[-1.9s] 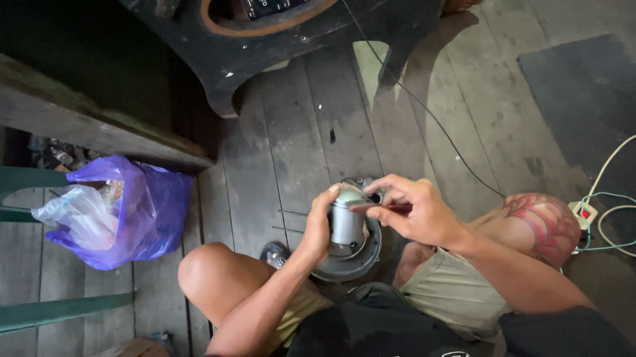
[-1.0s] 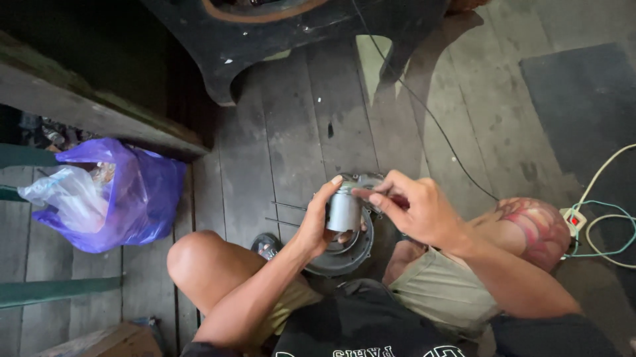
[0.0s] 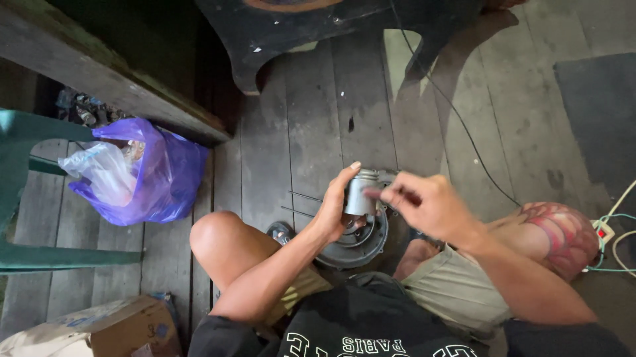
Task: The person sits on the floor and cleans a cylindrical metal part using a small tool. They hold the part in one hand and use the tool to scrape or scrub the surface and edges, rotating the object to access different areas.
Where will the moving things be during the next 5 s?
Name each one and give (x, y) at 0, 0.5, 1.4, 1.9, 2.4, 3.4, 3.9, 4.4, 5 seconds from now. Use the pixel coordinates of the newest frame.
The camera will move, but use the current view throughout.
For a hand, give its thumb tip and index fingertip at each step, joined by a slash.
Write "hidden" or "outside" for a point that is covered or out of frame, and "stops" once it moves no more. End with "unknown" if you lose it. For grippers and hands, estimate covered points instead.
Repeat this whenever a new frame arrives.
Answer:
silver metal piston: (362, 193) (361, 195) (368, 196) (363, 195) (362, 186) (354, 180) (359, 184) (359, 192) (353, 191)
small red-handled brush: (390, 195) (383, 203) (394, 187) (384, 203) (388, 196) (381, 177) (385, 184) (385, 187) (390, 185)
left hand: (362, 163)/(366, 179) (362, 168)/(363, 179) (371, 176)/(381, 177) (357, 167)/(371, 174) (355, 157)/(369, 172) (343, 154)/(360, 168) (350, 156)/(367, 170) (357, 161)/(365, 177) (351, 151)/(372, 173)
right hand: (383, 195)/(394, 200) (378, 204)/(387, 206) (390, 187)/(394, 191) (377, 205)/(393, 209) (380, 197)/(393, 204) (377, 179)/(384, 168) (377, 182)/(380, 177) (377, 187)/(371, 171) (380, 183)/(373, 175)

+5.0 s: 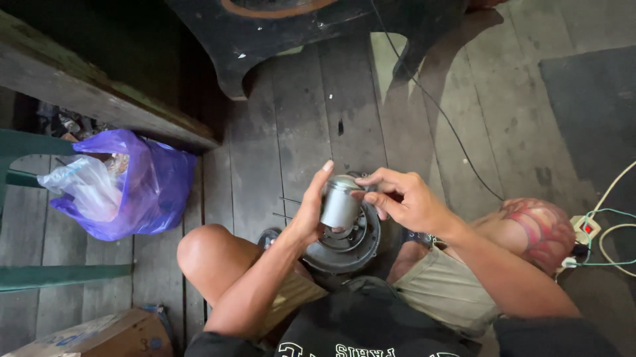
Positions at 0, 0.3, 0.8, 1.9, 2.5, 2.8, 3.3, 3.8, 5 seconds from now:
silver metal piston: (340, 203) (343, 200) (357, 196) (355, 200) (356, 201) (357, 203) (353, 200) (350, 206) (343, 193)
small red-handled brush: (377, 196) (378, 201) (386, 186) (373, 207) (372, 202) (378, 191) stops
left hand: (336, 163)/(359, 184) (357, 196)/(355, 182) (377, 218)/(364, 178) (368, 215)/(361, 183) (367, 215)/(361, 185) (366, 219)/(361, 186) (362, 217)/(355, 184) (369, 222)/(352, 189) (360, 210)/(350, 175)
right hand: (366, 195)/(359, 187) (358, 203)/(359, 191) (381, 186)/(381, 183) (376, 200)/(392, 228) (371, 197)/(396, 223) (378, 181)/(405, 209) (376, 182)/(398, 221) (379, 190)/(397, 217) (370, 190)/(370, 189)

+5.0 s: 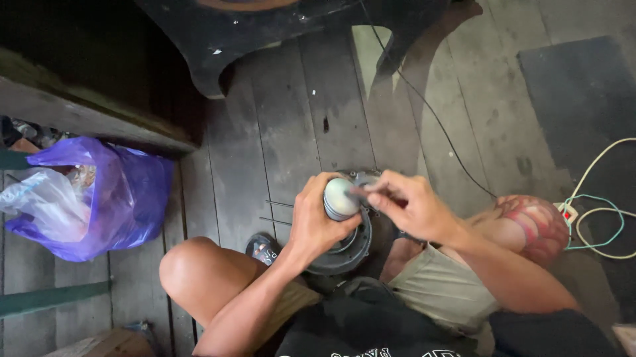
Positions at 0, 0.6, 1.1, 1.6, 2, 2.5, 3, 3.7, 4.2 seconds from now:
right hand: (369, 196)/(369, 195) (367, 207)/(369, 204) (371, 194)/(371, 196) (367, 193)/(371, 198) (368, 195)/(370, 196) (372, 191)/(375, 193) (369, 192)/(371, 193) (361, 206)/(361, 202) (366, 198)/(366, 195)

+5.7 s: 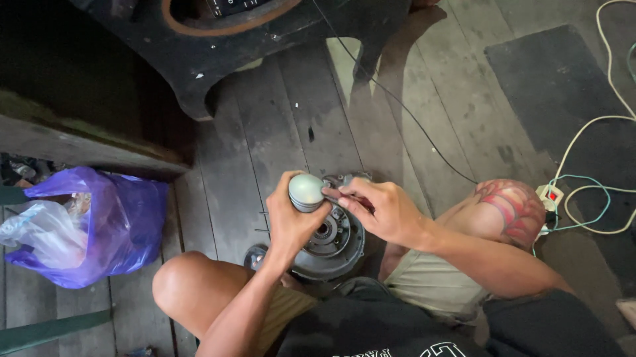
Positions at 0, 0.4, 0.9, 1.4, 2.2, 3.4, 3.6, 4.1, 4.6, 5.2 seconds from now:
silver metal piston: (306, 192) (316, 197) (313, 196) (327, 205) (323, 200) (314, 191) (314, 193) (322, 196) stops
left hand: (328, 203)/(310, 178) (336, 210)/(320, 181) (333, 209)/(316, 182) (341, 223)/(325, 187) (341, 216)/(323, 183) (334, 205)/(315, 175) (335, 206)/(315, 176) (341, 212)/(322, 181) stops

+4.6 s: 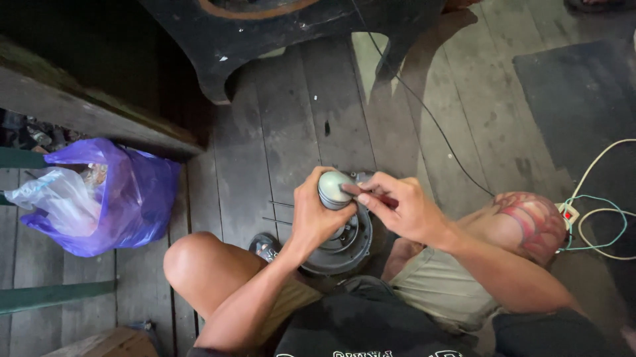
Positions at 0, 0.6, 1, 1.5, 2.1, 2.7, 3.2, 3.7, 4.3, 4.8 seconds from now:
silver metal piston: (335, 189) (336, 191) (337, 191) (350, 201) (335, 186) (347, 193) (343, 190) (328, 184) (348, 195) (349, 197)
left hand: (354, 204)/(340, 175) (354, 205)/(339, 176) (353, 207)/(338, 176) (363, 219)/(348, 183) (352, 201)/(333, 168) (360, 212)/(345, 177) (357, 208)/(342, 175) (348, 197)/(332, 171) (361, 214)/(347, 179) (364, 214)/(349, 183)
right hand: (363, 198)/(363, 195) (363, 200)/(361, 198) (365, 191)/(364, 189) (364, 184)/(361, 184) (368, 186)/(365, 186) (364, 188)/(362, 188) (361, 183)/(357, 184) (362, 186)/(358, 186) (365, 183)/(363, 184) (360, 191)/(357, 191)

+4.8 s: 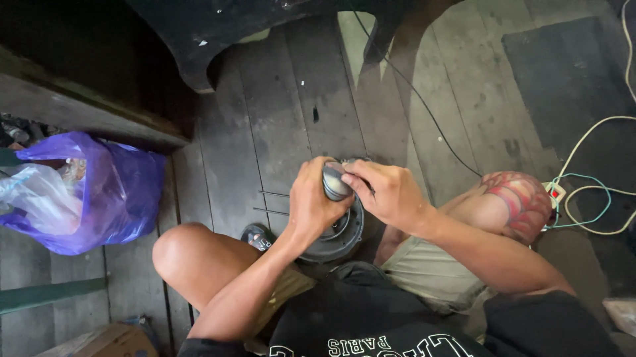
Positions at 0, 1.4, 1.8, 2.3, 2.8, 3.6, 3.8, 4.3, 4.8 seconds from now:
silver metal piston: (337, 181) (337, 181) (326, 174) (324, 171) (324, 171) (324, 169) (321, 168) (318, 166) (327, 174)
small red-handled brush: (346, 173) (343, 169) (340, 175) (343, 166) (340, 161) (340, 156) (338, 158) (333, 168) (330, 163)
left hand: (353, 198)/(337, 167) (352, 197)/(337, 164) (348, 186)/(328, 156) (341, 186)/(321, 153) (339, 184)/(320, 152) (338, 183)/(319, 150) (335, 181)/(317, 151) (338, 181)/(313, 153) (346, 191)/(326, 161)
right hand: (347, 174)/(344, 174) (348, 168)/(344, 169) (343, 174)/(341, 176) (352, 167)/(341, 165) (351, 167)/(341, 158) (353, 165)/(341, 154) (352, 169)/(339, 155) (351, 178)/(335, 163) (348, 174)/(332, 160)

